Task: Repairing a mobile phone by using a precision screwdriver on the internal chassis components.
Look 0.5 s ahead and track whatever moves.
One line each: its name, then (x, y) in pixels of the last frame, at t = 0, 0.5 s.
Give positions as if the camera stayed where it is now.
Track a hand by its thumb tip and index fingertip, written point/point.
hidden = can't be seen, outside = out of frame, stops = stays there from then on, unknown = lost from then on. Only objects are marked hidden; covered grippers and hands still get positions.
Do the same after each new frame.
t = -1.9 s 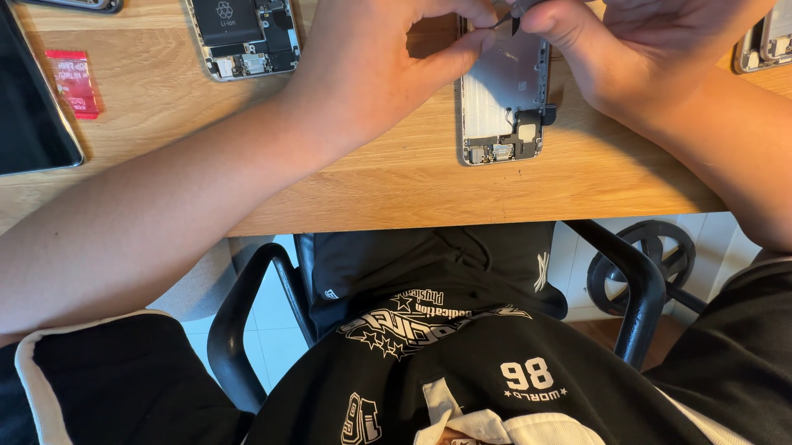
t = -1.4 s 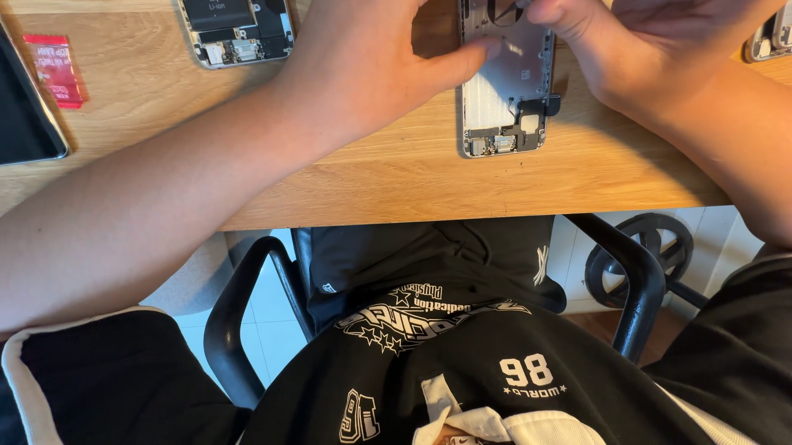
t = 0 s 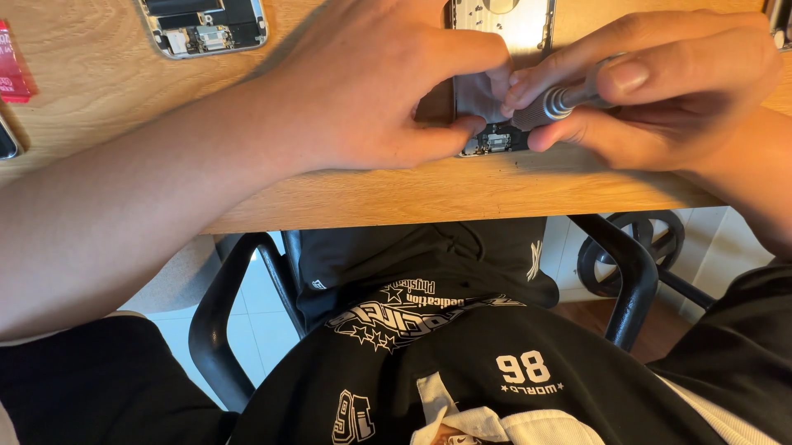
right hand: (545, 139)/(598, 75) (535, 152)/(583, 90)

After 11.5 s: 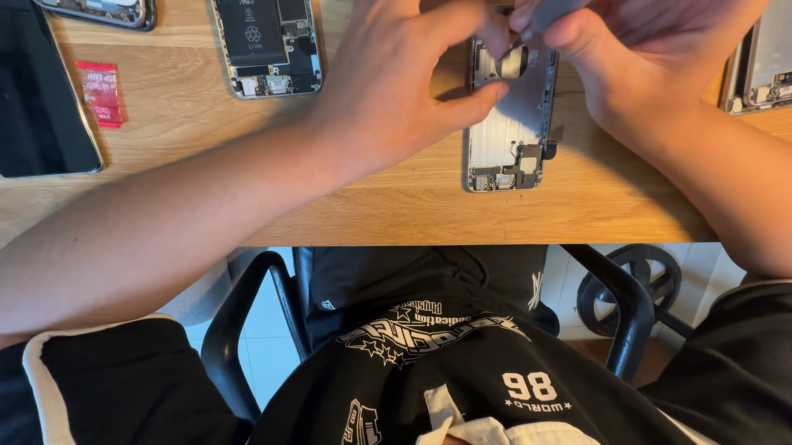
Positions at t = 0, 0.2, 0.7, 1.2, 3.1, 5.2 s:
grey precision screwdriver: hidden (565, 11) (569, 14) (571, 15) (501, 137) (498, 166)
open silver phone chassis without battery: (510, 101) (511, 101) (517, 103) (516, 102) (510, 84) hidden
left hand: (506, 85)/(490, 49) (510, 76)/(497, 67) (512, 64)/(500, 65) (505, 65)/(498, 69) (474, 187)/(469, 42) unknown

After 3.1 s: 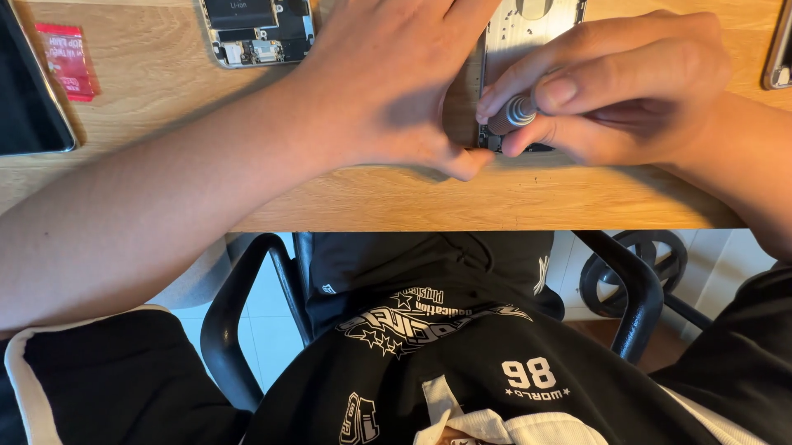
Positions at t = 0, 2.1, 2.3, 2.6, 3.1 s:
grey precision screwdriver: (519, 111) (514, 145) hidden hidden hidden
right hand: (517, 145)/(534, 94) (538, 155)/(524, 166) unknown

